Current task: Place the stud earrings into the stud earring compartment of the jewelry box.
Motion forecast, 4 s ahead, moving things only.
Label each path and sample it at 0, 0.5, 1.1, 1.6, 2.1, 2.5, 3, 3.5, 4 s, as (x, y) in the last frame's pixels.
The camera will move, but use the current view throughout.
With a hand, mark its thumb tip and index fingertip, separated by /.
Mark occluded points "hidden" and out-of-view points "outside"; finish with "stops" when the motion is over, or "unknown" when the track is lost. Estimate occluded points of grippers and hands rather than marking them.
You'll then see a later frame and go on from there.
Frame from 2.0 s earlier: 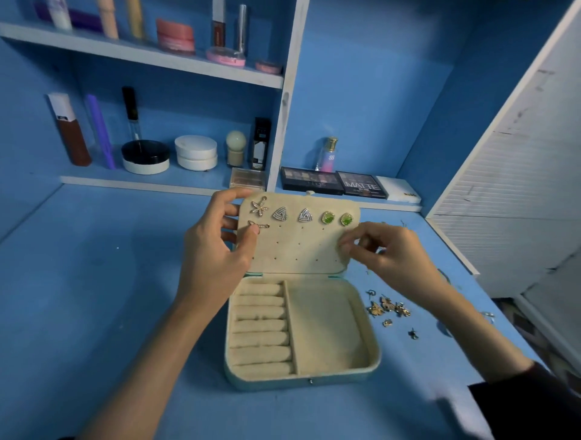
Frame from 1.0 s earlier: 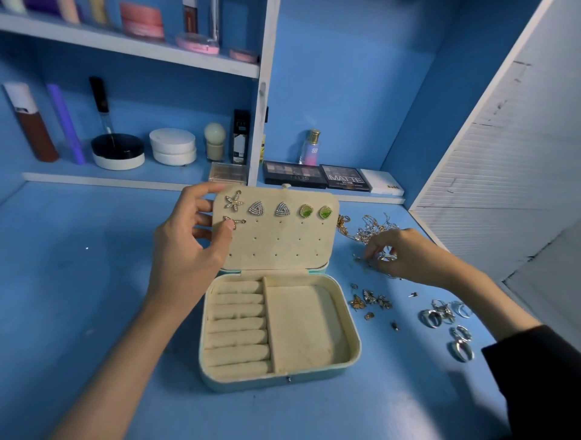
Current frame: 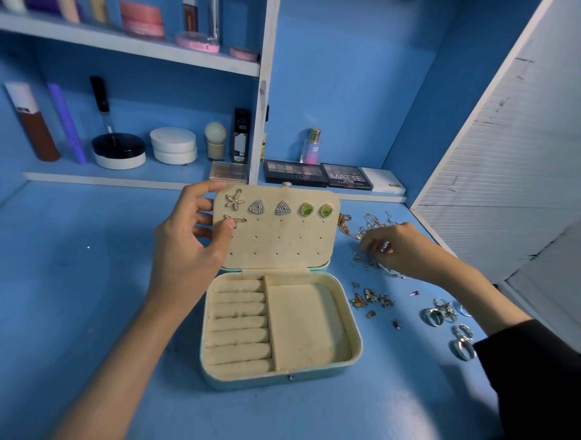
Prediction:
right hand: (379, 251)/(361, 255) (358, 260)/(359, 259) (360, 257)/(360, 257) (356, 266)/(355, 266) (357, 260)/(356, 261) (355, 264)/(357, 265) (361, 254)/(359, 257) (356, 256)/(359, 256) (351, 258)/(352, 260)

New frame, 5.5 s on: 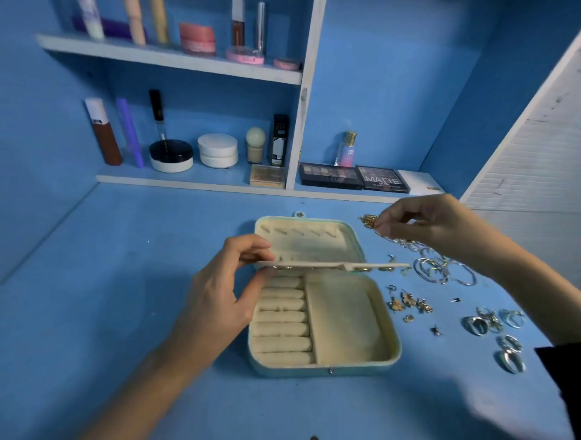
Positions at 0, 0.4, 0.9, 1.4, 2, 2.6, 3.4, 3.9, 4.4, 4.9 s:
cream perforated earring panel: (329, 267) (326, 273) (325, 275) (326, 276) (325, 276) (327, 279) (328, 267) (316, 236) (315, 228) (313, 228)
tiny earring back: (378, 230) (287, 253) (277, 262) (276, 263) (276, 269) (276, 272) hidden hidden hidden hidden
left hand: (272, 269)/(268, 244) (266, 274)/(266, 262) (264, 275)/(265, 267) (264, 272)/(265, 266) (262, 272)/(264, 267) (258, 274)/(264, 270) (270, 266)/(265, 258) (276, 228)/(264, 205) (283, 226)/(271, 190) (275, 232)/(267, 191)
right hand: (378, 229)/(375, 228) (291, 254)/(286, 255) (281, 262)/(274, 265) (280, 263)/(273, 266) (279, 267)/(270, 270) (277, 269)/(271, 275) (325, 229)/(317, 228) (337, 211)/(326, 213) (364, 247)/(357, 252) (410, 285)/(403, 286)

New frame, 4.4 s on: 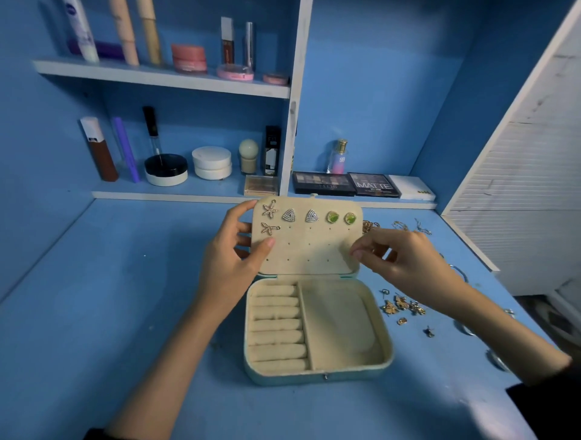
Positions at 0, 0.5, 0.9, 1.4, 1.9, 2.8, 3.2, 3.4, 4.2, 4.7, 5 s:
gold butterfly earring: (401, 303) (401, 303) (401, 303) (401, 303) (401, 303) (401, 303) (401, 303) (401, 303) (396, 297) (391, 286) (362, 267)
right hand: (355, 253)/(349, 258) (403, 288)/(395, 290) (427, 303)/(404, 304) (403, 306)/(400, 301) (406, 301)/(394, 293) (409, 289)/(411, 289) (400, 293)/(393, 292) (401, 292)/(395, 292) (392, 284)/(386, 285) (392, 284)/(392, 284) (368, 262)/(368, 261)

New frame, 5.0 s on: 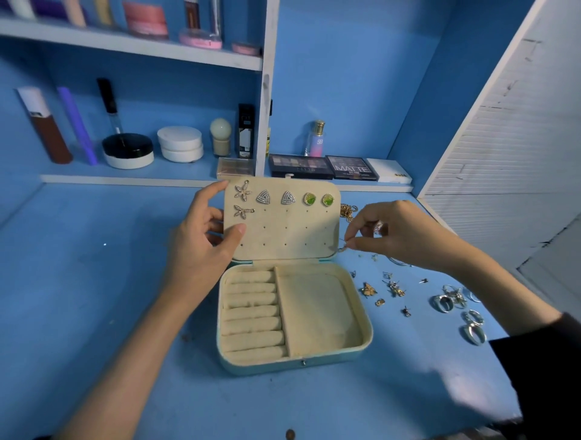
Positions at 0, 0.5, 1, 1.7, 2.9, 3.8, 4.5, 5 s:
cream perforated earring panel: (281, 219) (279, 219) (277, 220) (282, 226) (289, 226) (296, 259) stops
gold butterfly earring: (340, 249) (278, 237) (264, 225) (269, 229) (272, 232) hidden hidden hidden
tiny earring back: hidden hidden hidden hidden (379, 251) (289, 228) (275, 250) (274, 256)
left hand: (243, 226)/(229, 183) (247, 220)/(233, 182) (248, 221)/(234, 183) (270, 222)/(238, 190) (274, 229)/(234, 196) (266, 271)/(237, 232) (263, 268)/(239, 230) (260, 269)/(238, 234)
right hand: (346, 244)/(347, 243) (286, 226)/(284, 230) (267, 209)/(272, 212) (276, 221)/(270, 218) (377, 244)/(383, 244) (296, 229)/(290, 232) (277, 247)/(277, 253) (274, 256)/(270, 260)

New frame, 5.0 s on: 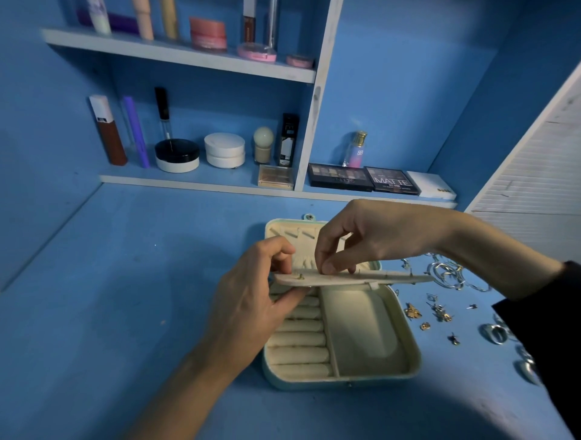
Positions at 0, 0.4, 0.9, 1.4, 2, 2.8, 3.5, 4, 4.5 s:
cream perforated earring panel: (348, 279) (348, 278) (348, 281) (347, 283) (345, 253) (331, 232) stops
gold butterfly earring: hidden hidden hidden hidden (325, 260) (315, 236) stops
gold butterfly earring: (413, 312) (413, 312) (413, 312) (413, 312) (413, 312) (413, 312) (413, 312) (412, 314) (407, 295)
left hand: (310, 284)/(291, 247) (309, 283)/(291, 246) (308, 287)/(290, 244) (309, 288)/(287, 242) (323, 258)/(279, 212) (293, 220)/(282, 197) stops
right hand: (323, 271)/(320, 275) (323, 270)/(321, 274) (322, 268)/(320, 279) (314, 274)/(323, 278) (355, 185)/(352, 193) (401, 271)/(397, 276) (409, 309)/(399, 306) (408, 311)/(393, 309) (406, 293)/(406, 290)

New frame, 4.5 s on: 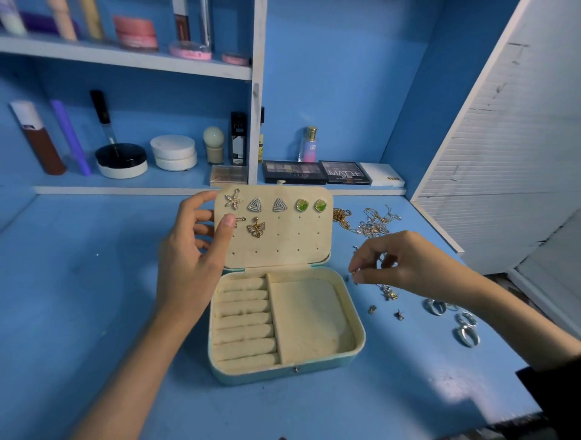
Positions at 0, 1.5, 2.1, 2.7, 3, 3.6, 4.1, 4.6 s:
cream perforated earring panel: (274, 226) (270, 226) (272, 229) (273, 251) (279, 265) (285, 283) stops
gold butterfly earring: (348, 279) (276, 230) (280, 234) (283, 255) hidden hidden hidden hidden
left hand: (233, 214)/(222, 193) (231, 214)/(222, 195) (224, 209)/(210, 193) (276, 262)/(297, 250) (274, 271)/(294, 256) (275, 298)/(295, 278) (280, 310)/(288, 285) (280, 309)/(289, 286)
right hand: (350, 277)/(349, 274) (279, 220)/(279, 222) (284, 223)/(296, 191) (298, 241)/(309, 226) (306, 264)/(313, 249) (386, 224)/(379, 224) (358, 245)/(360, 246) (354, 241)/(358, 241)

